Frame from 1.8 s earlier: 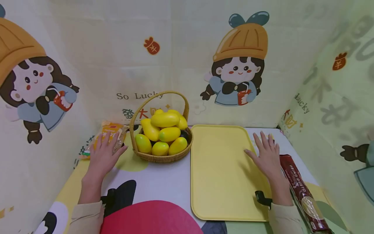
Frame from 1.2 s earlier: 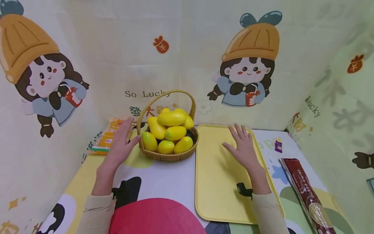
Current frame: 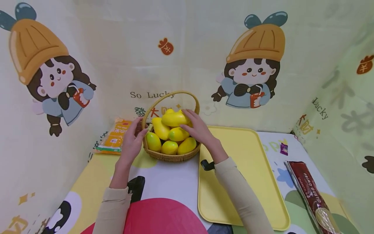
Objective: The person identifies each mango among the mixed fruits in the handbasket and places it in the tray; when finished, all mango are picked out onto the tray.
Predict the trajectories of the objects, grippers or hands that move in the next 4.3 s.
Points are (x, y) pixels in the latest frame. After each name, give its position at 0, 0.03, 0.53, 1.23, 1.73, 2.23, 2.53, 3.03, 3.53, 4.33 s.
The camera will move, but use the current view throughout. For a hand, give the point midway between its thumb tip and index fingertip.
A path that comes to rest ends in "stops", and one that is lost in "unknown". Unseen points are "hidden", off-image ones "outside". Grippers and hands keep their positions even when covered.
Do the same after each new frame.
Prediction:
yellow mango: (175, 119) (175, 119) (175, 119) (199, 122) (214, 129) (212, 134) (210, 133) stops
right hand: (180, 118) (179, 117) (175, 117) (200, 122) (216, 129) (216, 134) (211, 133) (211, 133) (195, 128) (177, 133)

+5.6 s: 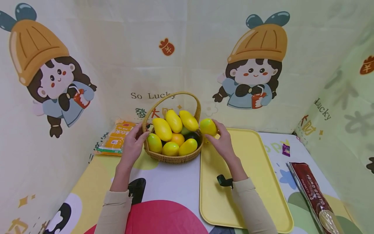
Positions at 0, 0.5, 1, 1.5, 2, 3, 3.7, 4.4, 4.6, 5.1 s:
yellow mango: (208, 127) (222, 133) stops
yellow mango: (188, 148) (188, 148) (188, 148) (188, 148) (188, 148) (188, 148) (189, 147) (204, 134) (211, 132) (231, 128)
right hand: (209, 127) (224, 131) (228, 133) (225, 133) (226, 133) (199, 136) (188, 144) (206, 130) (214, 126) (236, 123)

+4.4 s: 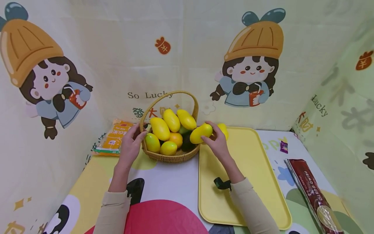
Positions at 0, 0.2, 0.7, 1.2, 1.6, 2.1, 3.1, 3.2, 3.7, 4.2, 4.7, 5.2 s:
yellow mango: (201, 133) (208, 130) (229, 126) (236, 133) (234, 136) (233, 134) stops
right hand: (204, 129) (212, 125) (233, 122) (238, 126) (238, 131) (238, 134) (240, 127) (238, 126) (215, 128) (190, 136) (168, 146) (167, 147)

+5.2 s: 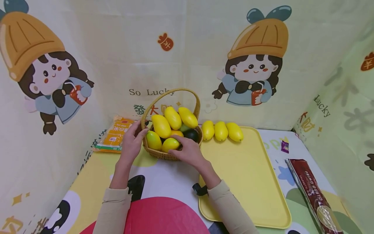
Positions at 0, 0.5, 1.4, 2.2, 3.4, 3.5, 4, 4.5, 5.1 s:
yellow mango: (171, 145) (177, 142) (210, 129) (220, 143) (232, 148) (237, 147) (249, 142) (254, 139) (250, 133)
right hand: (168, 145) (175, 140) (212, 125) (219, 137) (232, 145) (237, 145) (253, 140) (261, 139) (256, 134)

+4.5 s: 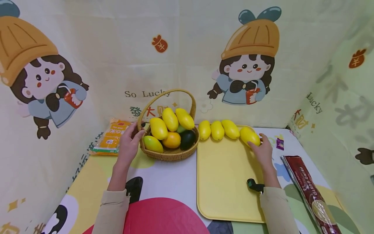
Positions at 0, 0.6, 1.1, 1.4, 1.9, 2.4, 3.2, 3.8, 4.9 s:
yellow mango: (250, 137) (246, 132) stops
yellow mango: (185, 119) (185, 119) (185, 119) (185, 119) (185, 119) (185, 119) (185, 119) (184, 119) (190, 124)
right hand: (256, 138) (251, 133) (253, 132) (247, 130) (227, 129) (206, 128) (187, 123) (187, 122) (194, 127)

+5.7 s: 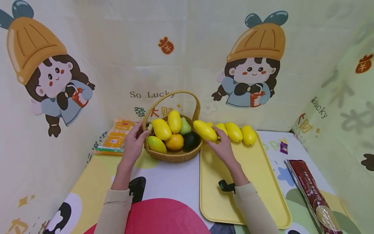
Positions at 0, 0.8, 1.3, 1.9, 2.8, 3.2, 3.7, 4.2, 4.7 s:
yellow mango: (205, 131) (215, 145) (213, 151) (210, 151) stops
right hand: (210, 134) (220, 150) (216, 151) (215, 151) (215, 148) (215, 144) (204, 133) (186, 129) (169, 131)

